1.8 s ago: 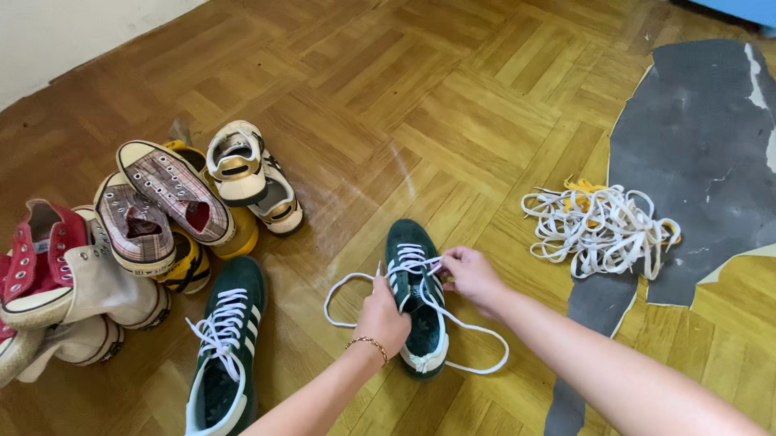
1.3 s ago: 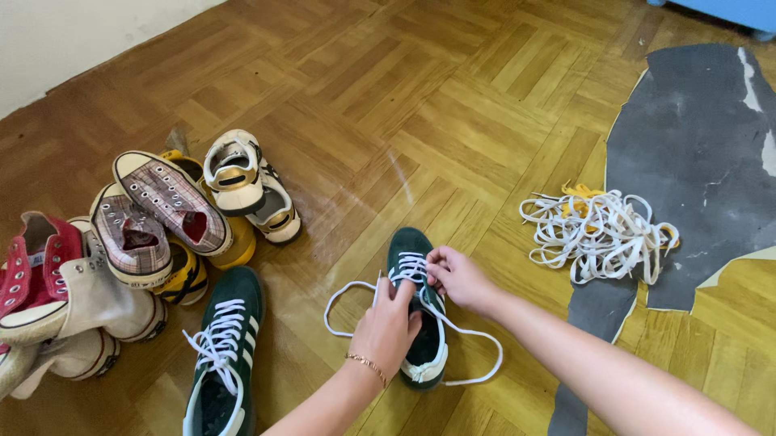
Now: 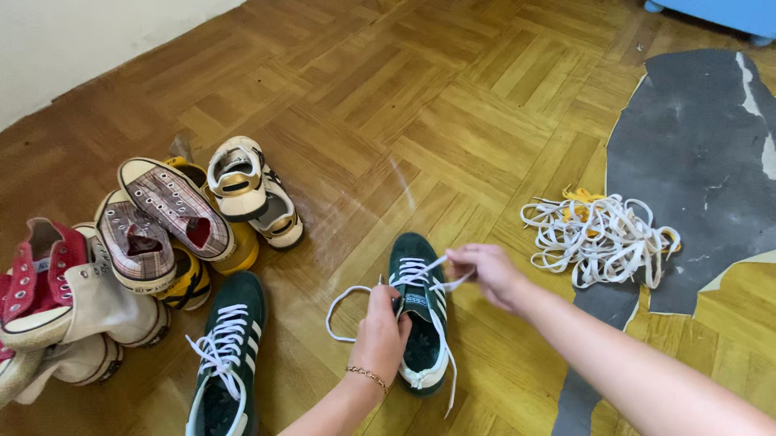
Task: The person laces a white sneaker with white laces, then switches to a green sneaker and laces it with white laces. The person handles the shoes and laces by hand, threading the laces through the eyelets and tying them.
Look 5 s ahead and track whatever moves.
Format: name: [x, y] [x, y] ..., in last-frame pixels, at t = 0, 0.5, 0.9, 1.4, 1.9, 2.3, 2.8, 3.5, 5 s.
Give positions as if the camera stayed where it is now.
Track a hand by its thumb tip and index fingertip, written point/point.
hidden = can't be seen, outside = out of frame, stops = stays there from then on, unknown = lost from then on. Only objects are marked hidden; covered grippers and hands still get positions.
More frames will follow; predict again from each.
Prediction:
left hand: [407, 316]/[396, 296] [406, 314]/[391, 301] [407, 315]/[392, 300] [408, 315]/[395, 302] [409, 315]/[396, 301] [408, 314]/[395, 300] [407, 314]/[394, 300] [396, 291]/[387, 289] [401, 270]/[396, 266]
right hand: [451, 252]/[447, 261] [455, 269]/[448, 251] [438, 291]/[434, 282] [469, 282]/[465, 275] [453, 283]/[453, 282] [434, 290]/[433, 284] [436, 286]/[435, 286] [436, 290]/[440, 282] [421, 299]/[431, 282]

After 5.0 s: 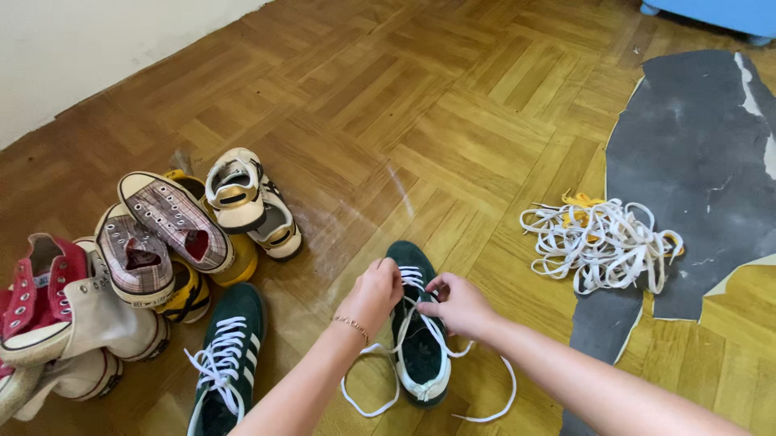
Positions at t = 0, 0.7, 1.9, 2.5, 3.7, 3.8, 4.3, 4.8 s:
left hand: [398, 280]/[393, 276] [394, 293]/[388, 288] [395, 293]/[392, 288] [382, 293]/[386, 285] [380, 283]/[389, 283] [383, 282]/[391, 279] [355, 294]/[352, 287] [352, 290]/[357, 285]

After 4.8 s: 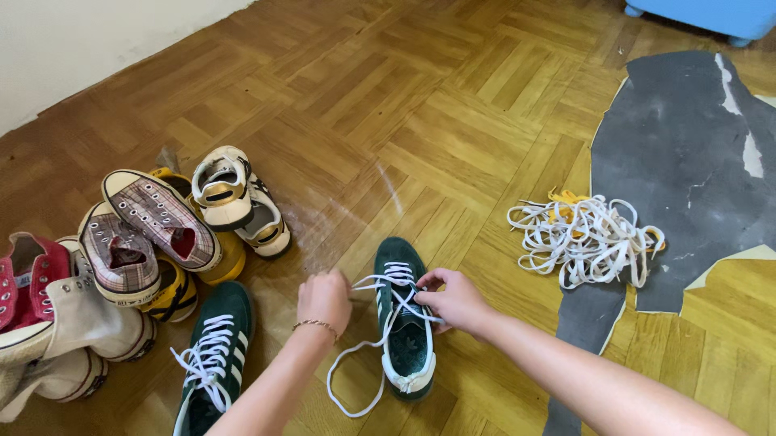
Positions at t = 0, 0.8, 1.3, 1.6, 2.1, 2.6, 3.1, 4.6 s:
left hand: [344, 289]/[348, 283] [378, 284]/[380, 283] [376, 287]/[377, 282] [363, 291]/[360, 289] [393, 304]/[377, 292] [391, 300]/[376, 294] [381, 301]/[376, 287] [381, 303]/[375, 288]
right hand: [418, 299]/[418, 292] [418, 299]/[418, 290] [416, 299]/[416, 291] [416, 295]/[417, 289] [412, 284]/[417, 286] [418, 278]/[418, 275] [418, 274]/[420, 281] [419, 299]/[409, 291]

